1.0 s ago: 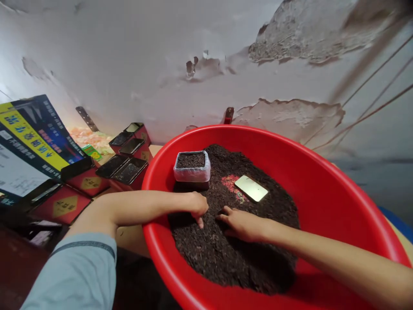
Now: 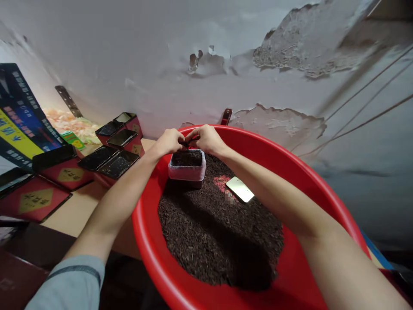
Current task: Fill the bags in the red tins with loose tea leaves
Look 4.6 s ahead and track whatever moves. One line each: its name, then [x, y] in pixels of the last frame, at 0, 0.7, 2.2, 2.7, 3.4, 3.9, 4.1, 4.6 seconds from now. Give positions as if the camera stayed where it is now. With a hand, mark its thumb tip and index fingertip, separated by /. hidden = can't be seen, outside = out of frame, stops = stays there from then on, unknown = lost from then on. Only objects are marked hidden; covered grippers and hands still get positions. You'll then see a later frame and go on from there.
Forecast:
red tea tin: [187, 174] [187, 174] [187, 174] [187, 174] [187, 174] [202, 175] [224, 187] [217, 214]
clear plastic liner bag: [187, 169] [187, 169] [186, 168] [187, 149] [193, 149] [211, 142] [222, 149] [249, 192]
left hand: [183, 150]/[184, 147] [189, 153]/[191, 149] [182, 143]/[182, 164] [161, 122]/[164, 114] [193, 149]/[192, 149] [213, 154]/[207, 140] [236, 196]/[212, 151] [221, 225]/[250, 175]
right hand: [190, 144]/[183, 141] [197, 151]/[193, 149] [207, 157]/[203, 168] [213, 132]/[212, 119] [177, 156]/[176, 149] [206, 149]/[209, 147] [221, 154]/[220, 154] [238, 184]/[252, 196]

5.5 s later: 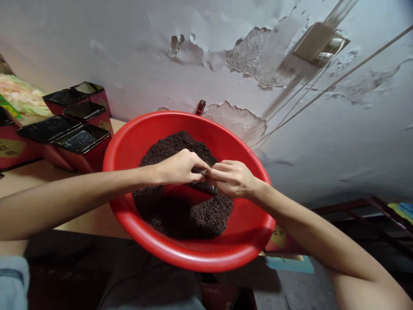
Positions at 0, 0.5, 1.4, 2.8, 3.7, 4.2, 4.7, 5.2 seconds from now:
red tea tin: [192, 189] [188, 185] [189, 185] [193, 183] [183, 181] [187, 185] outside [307, 194]
black tin lid with metallic underside: hidden hidden [204, 167] [201, 161] [190, 166] [190, 165] outside [324, 183]
left hand: [205, 181]/[212, 179] [202, 168]/[201, 170] [201, 179]/[199, 172] [198, 182]/[195, 176] [189, 154]/[189, 154] [191, 183]/[189, 142] outside [308, 190]/[310, 182]
right hand: [210, 178]/[210, 185] [210, 172]/[206, 172] [207, 181]/[211, 170] [198, 172]/[199, 144] [184, 175]/[184, 155] [185, 186]/[185, 153] [401, 206]/outside [304, 189]/[327, 175]

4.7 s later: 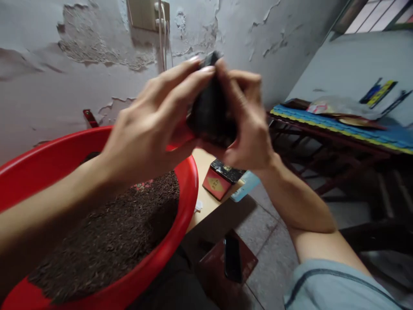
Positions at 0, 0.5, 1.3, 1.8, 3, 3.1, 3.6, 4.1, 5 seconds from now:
red tea tin: [197, 125] [215, 146] [211, 156] [209, 157] hidden hidden hidden [190, 161] [190, 161]
black tin lid with metallic underside: [213, 103] [218, 133] [219, 146] [218, 147] hidden hidden hidden [203, 152] [203, 152]
red tea tin: outside outside outside outside outside outside outside [1, 110] [69, 139]
left hand: [192, 141]/[215, 73] [212, 143]/[213, 136] [206, 153]/[211, 144] [206, 151]/[213, 146] outside outside outside outside [36, 145]/[65, 143]
right hand: [194, 147]/[212, 57] [215, 142]/[220, 124] [222, 141]/[226, 148] [221, 140]/[223, 146] outside outside outside [71, 124]/[68, 127] [97, 125]/[98, 133]

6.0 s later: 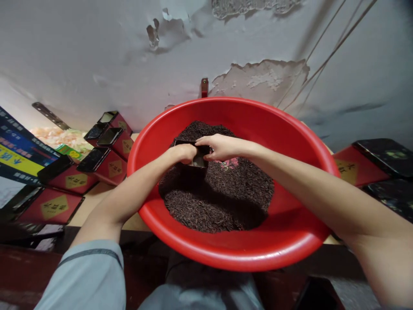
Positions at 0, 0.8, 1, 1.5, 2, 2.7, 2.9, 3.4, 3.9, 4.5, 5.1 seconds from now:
clear plastic liner bag: hidden [196, 126] [203, 126] [197, 129] [200, 139] [195, 136] [202, 134] [198, 141] [195, 144] [193, 147] [196, 149]
left hand: [192, 165]/[194, 161] [191, 104]/[187, 104] [206, 140]/[198, 99] [195, 120]/[196, 121] [194, 143]/[195, 138] [189, 111]/[185, 122] [197, 127]/[188, 129] [173, 147]/[180, 141] [174, 154]/[187, 136] [182, 159]/[188, 142] [173, 153]/[174, 151]
right hand: [207, 158]/[197, 156] [199, 138]/[198, 118] [206, 132]/[202, 126] unknown

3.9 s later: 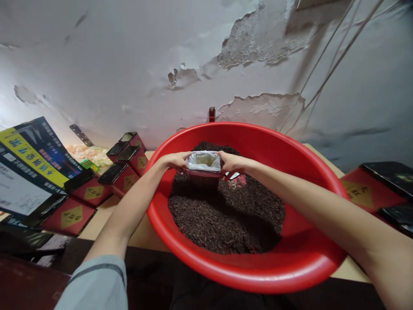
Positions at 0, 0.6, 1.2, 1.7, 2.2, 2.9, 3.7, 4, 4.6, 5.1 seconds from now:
left hand: [186, 170]/[197, 155] [193, 176]/[198, 161] [183, 170]/[184, 168] [185, 159]/[188, 157] [178, 173]/[181, 174] [184, 168]/[187, 163] [180, 172]/[183, 168] [185, 162]/[186, 160] [197, 154]/[199, 154] [196, 154]/[199, 155]
right hand: [220, 178]/[210, 157] [214, 178]/[212, 165] [215, 210]/[211, 210] unknown

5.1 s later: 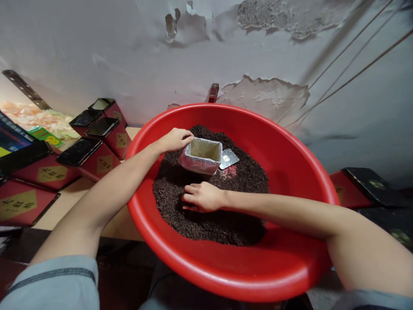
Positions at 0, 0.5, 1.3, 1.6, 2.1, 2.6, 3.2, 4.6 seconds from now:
handful of loose tea leaves: [190, 201] [207, 127] hidden hidden hidden hidden hidden hidden
handful of loose tea leaves: hidden hidden hidden hidden hidden [171, 206] [198, 137] hidden
right hand: [183, 209]/[186, 201] [196, 128]/[199, 128] [182, 208]/[172, 190] [159, 216]/[157, 191] [164, 223]/[160, 207] [164, 213]/[162, 206] [189, 133]/[188, 132] [179, 224]/[165, 209]

